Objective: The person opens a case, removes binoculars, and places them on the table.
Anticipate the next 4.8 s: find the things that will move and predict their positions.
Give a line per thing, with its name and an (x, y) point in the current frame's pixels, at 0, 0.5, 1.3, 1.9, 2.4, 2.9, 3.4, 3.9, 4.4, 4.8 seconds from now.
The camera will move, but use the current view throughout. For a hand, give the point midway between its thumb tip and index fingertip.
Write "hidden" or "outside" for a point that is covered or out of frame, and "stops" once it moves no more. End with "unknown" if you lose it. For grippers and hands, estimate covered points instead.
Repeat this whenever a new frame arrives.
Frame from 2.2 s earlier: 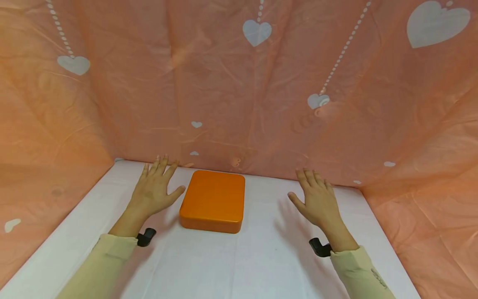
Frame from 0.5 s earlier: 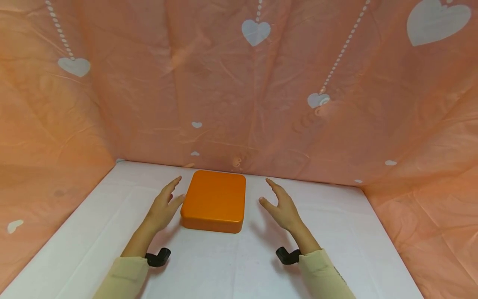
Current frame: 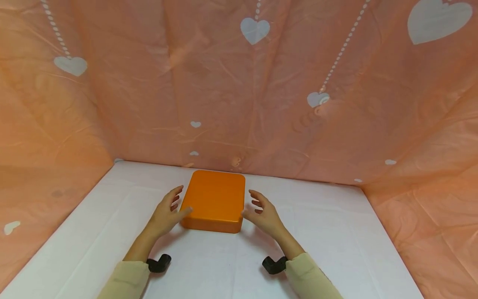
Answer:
left hand: (185, 197) (190, 204) stops
right hand: (242, 201) (235, 209) stops

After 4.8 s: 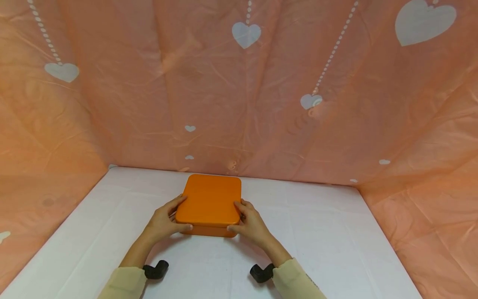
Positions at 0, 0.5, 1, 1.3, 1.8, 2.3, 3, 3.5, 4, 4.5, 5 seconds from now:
orange square lid: (210, 199) (210, 200) (210, 200) (210, 198) (210, 198) (211, 195) (218, 190) (229, 188) (243, 188) (254, 193) (268, 196)
right hand: (228, 214) (228, 214) (227, 214) (227, 212) (228, 211) (229, 210) (237, 205) (250, 203) (263, 205) (275, 208) (288, 211)

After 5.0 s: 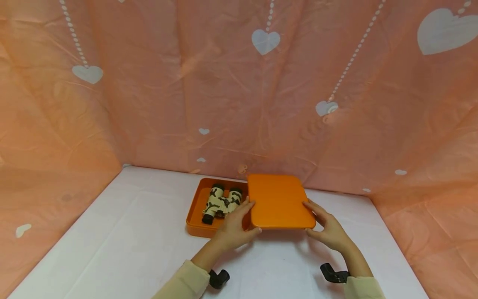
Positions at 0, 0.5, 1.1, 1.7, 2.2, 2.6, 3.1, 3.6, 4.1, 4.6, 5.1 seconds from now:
orange square lid: (279, 201) (290, 207) (296, 213) (295, 221) stops
left hand: (255, 216) (267, 223) (274, 228) (272, 233) (270, 236) (270, 235) (278, 237) (261, 223) (234, 207) (227, 205) (225, 206)
right hand: (300, 217) (311, 224) (317, 229) (315, 234) (313, 238) (312, 240) (311, 227) (299, 221) (286, 219) (268, 219) (250, 222)

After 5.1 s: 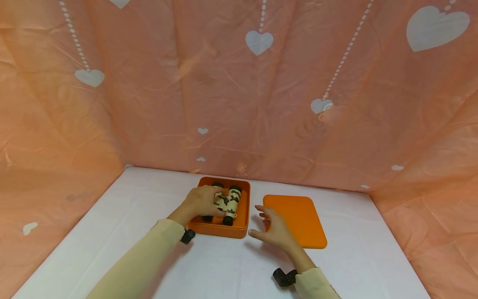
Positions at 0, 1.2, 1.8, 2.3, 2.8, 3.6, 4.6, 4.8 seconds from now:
camouflage binoculars: (223, 203) (222, 204) (222, 203) (222, 204) (221, 202) (217, 198) (200, 190) (194, 189)
left hand: (224, 203) (222, 205) (221, 205) (221, 206) (220, 205) (215, 202) (198, 193) (192, 192)
right hand: (249, 219) (240, 215) stops

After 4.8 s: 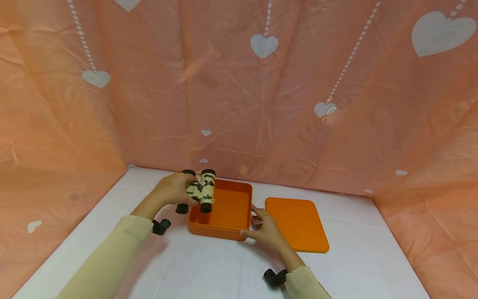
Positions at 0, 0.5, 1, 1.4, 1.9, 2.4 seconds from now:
camouflage binoculars: (196, 190) (181, 190) (167, 195) (165, 203) (166, 209) (168, 211)
left hand: (195, 194) (179, 192) (166, 197) (165, 207) (165, 213) (167, 215)

